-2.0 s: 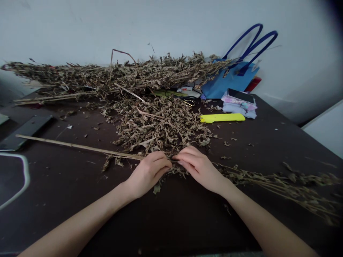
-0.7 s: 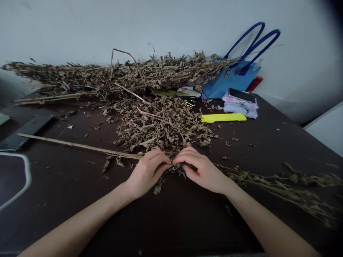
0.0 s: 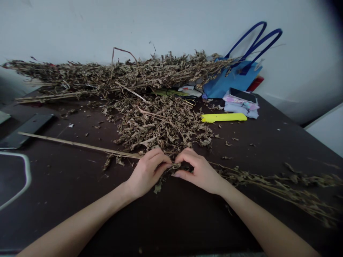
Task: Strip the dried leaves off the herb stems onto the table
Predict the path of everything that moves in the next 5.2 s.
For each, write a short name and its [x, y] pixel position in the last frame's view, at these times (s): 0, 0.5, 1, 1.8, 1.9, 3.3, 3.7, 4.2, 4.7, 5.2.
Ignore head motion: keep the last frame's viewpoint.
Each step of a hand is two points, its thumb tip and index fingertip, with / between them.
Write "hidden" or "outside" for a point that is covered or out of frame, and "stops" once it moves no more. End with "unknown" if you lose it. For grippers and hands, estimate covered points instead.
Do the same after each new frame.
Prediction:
long branched dried herb stem: [174, 163] [174, 163] [174, 164] [173, 168] [173, 168] [172, 167] [171, 168] [175, 165] [175, 160] [170, 152]
left hand: [169, 163]/[171, 166] [169, 164]/[173, 167] [168, 163]/[171, 166] [169, 163]/[171, 164] [165, 159]/[168, 159] [147, 142]/[148, 142] [148, 146]/[146, 144] [150, 148]/[153, 145] [149, 142]/[149, 147] [136, 139]/[137, 142]
right hand: [176, 172]/[177, 167] [178, 166]/[178, 170] [180, 164]/[179, 167] [203, 143]/[196, 140] [201, 146]/[195, 146] [193, 157]/[192, 161] [204, 146]/[200, 147] [199, 162]/[199, 166] [202, 155]/[200, 159] [200, 151]/[196, 147]

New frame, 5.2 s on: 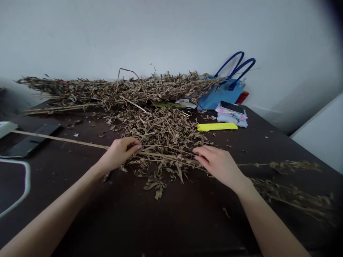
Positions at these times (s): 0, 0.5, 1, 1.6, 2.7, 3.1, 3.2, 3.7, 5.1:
long branched dried herb stem: [170, 158] [172, 158] [175, 159] [172, 161] [175, 162] [177, 161] [178, 161] [181, 160] [182, 158]
left hand: [140, 146]/[140, 149] [142, 144]/[144, 135] [170, 151]/[171, 151] [155, 139]/[158, 134] [172, 154]/[174, 153] [171, 153]/[173, 156] [171, 152]/[172, 155] [177, 158]/[180, 156] [177, 154]/[177, 155]
right hand: [197, 156]/[193, 153] [195, 154]/[191, 158] [192, 157]/[189, 160] [190, 159]/[186, 163] [189, 160]/[185, 163] [202, 152]/[195, 150] [201, 155]/[196, 154] [194, 160]/[194, 166] [193, 157]/[192, 161]

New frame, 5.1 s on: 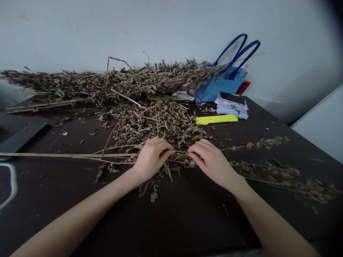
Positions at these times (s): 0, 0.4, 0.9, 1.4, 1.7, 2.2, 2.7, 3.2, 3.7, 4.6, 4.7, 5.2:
right hand: [191, 154]/[190, 158] [186, 157]/[184, 159] [196, 147]/[193, 150] [195, 157]/[187, 151] [197, 155]/[193, 157] [208, 149]/[209, 154] [221, 142]/[222, 147] [230, 139]/[231, 143] [229, 135]/[229, 137] [212, 147]/[209, 149] [211, 155]/[212, 157] [220, 147]/[208, 148]

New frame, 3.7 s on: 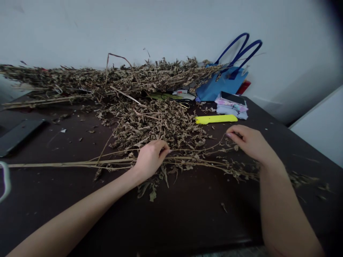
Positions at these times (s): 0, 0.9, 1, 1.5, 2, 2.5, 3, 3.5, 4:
long branched dried herb stem: [178, 159] [178, 159] [178, 160] [177, 160] [176, 160] [170, 160] [168, 156] [161, 160] [156, 160]
left hand: [167, 150]/[167, 153] [169, 151]/[169, 154] [168, 150]/[168, 153] [169, 151]/[169, 153] [170, 150]/[175, 146] [138, 143]/[143, 140] [131, 150]/[135, 147] [134, 155]/[140, 152] [138, 162]/[143, 158]
right hand: [229, 134]/[229, 137] [212, 146]/[210, 148] [212, 154]/[212, 156] [221, 146]/[208, 147] [216, 144]/[205, 139] [221, 146]/[209, 141] [213, 132]/[202, 128] [222, 137]/[215, 122] [179, 164]/[172, 155]

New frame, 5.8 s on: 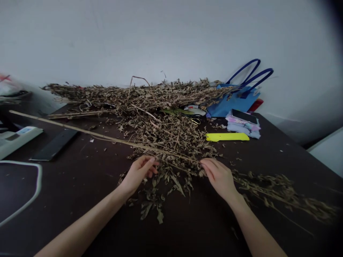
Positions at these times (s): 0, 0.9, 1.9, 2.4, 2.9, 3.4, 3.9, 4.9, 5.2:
left hand: [154, 160]/[156, 162] [158, 157]/[156, 158] [156, 155]/[153, 155] [154, 155]/[154, 161] [152, 153]/[155, 163] [153, 157]/[155, 164] [157, 159]/[161, 161] [150, 154]/[153, 153] [154, 157]/[154, 154]
right hand: [205, 166]/[199, 164] [205, 165]/[200, 163] [198, 173]/[193, 171] [198, 173]/[194, 170] [197, 173]/[193, 171] [199, 171]/[195, 169] stops

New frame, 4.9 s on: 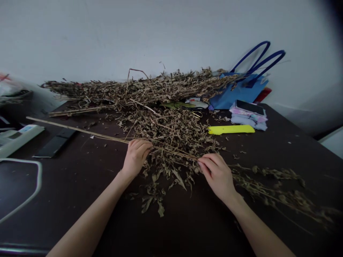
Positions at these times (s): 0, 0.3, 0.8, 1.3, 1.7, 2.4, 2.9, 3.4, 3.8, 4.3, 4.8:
long branched dried herb stem: [174, 152] [174, 151] [175, 153] [175, 155] [176, 152] [179, 160] [179, 161] [179, 161] [182, 163] [180, 160] [179, 159]
left hand: [150, 148]/[153, 147] [154, 151]/[154, 148] [163, 160]/[168, 158] [162, 156]/[165, 153] [162, 153]/[164, 151] [167, 157]/[169, 163] [169, 159]/[172, 164] [170, 161]/[170, 160] [171, 162]/[171, 163] [168, 159]/[168, 159] [165, 157]/[165, 155]
right hand: [202, 163]/[198, 162] [203, 163]/[199, 162] [202, 164]/[197, 163] [201, 165]/[197, 163] [203, 164]/[199, 161] [195, 167]/[192, 164] [194, 166]/[189, 164] [195, 166]/[190, 165] [209, 158]/[204, 154] [206, 167]/[203, 168] [201, 171]/[197, 170]

